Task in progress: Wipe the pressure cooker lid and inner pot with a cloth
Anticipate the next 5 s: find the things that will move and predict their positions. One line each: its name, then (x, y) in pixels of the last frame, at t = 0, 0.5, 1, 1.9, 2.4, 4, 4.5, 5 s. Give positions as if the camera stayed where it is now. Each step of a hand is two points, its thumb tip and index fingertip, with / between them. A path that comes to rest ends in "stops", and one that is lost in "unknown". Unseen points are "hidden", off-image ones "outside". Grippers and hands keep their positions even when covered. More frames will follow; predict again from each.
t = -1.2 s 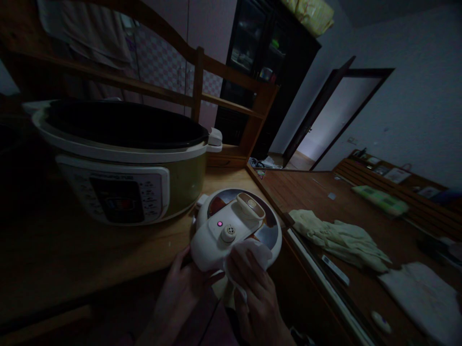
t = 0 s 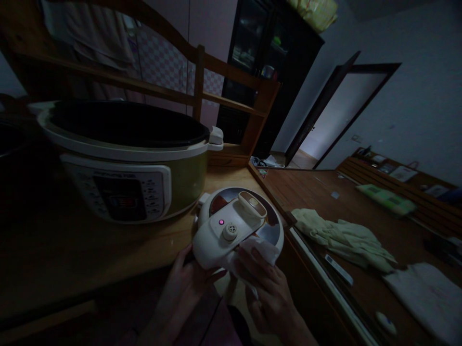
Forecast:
small white wiping cloth: (254, 259) (283, 243) (299, 227) (297, 229) (285, 213) (274, 200) hidden hidden
left hand: (196, 259)/(202, 236) (195, 255)/(203, 234) (196, 251)/(209, 235) (197, 251)/(211, 236) (196, 249)/(212, 238) (204, 261)/(201, 235) (207, 261)/(193, 238) (204, 253)/(204, 236)
right hand: (255, 292)/(238, 266) (278, 273)/(267, 253) (293, 243)/(283, 230) (294, 246)/(283, 234) (287, 219)/(278, 212) (274, 200)/(277, 215) unknown

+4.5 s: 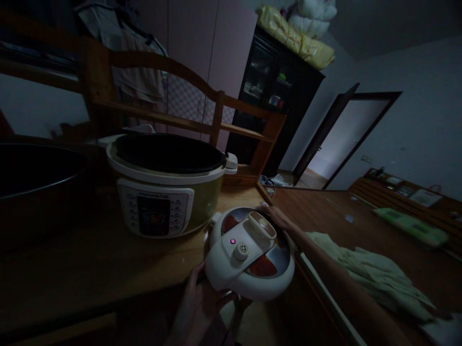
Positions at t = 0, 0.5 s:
left hand: (218, 281)/(204, 257) (215, 273)/(215, 255)

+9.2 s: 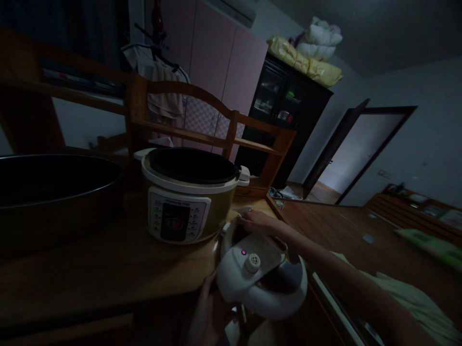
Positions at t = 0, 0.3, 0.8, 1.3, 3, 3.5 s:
small white wiping cloth: (244, 211) (238, 221) (237, 217) (232, 222) hidden (235, 224)
left hand: (224, 282)/(234, 268) (223, 278)/(235, 271) (222, 274)/(235, 270) (222, 278)/(234, 269) (223, 276)/(235, 270) (221, 273)/(233, 274)
right hand: (238, 219)/(243, 226) (238, 230)/(239, 235) (233, 229)/(237, 233) (231, 233)/(234, 235) unknown

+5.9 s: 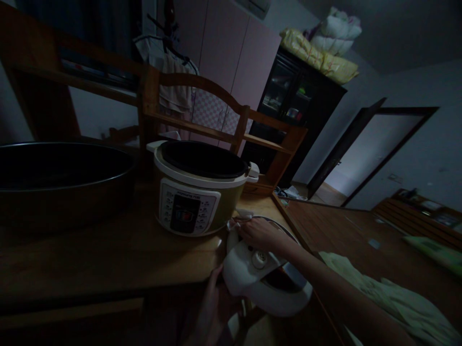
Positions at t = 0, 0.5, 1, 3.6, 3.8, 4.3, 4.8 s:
small white wiping cloth: (240, 218) (246, 212) hidden (239, 269) (241, 279) (298, 316) (307, 319)
left hand: (226, 263)/(244, 266) (225, 264)/(243, 266) (226, 265)/(242, 266) (237, 293)/(239, 280) (246, 299)/(252, 294) (222, 266)/(239, 265) (226, 266)/(237, 265)

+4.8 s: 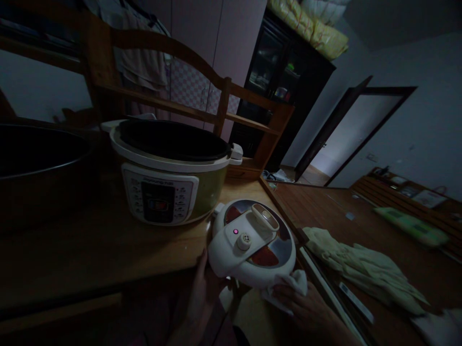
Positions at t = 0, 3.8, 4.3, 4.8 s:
small white wiping cloth: (289, 287) hidden hidden (290, 214)

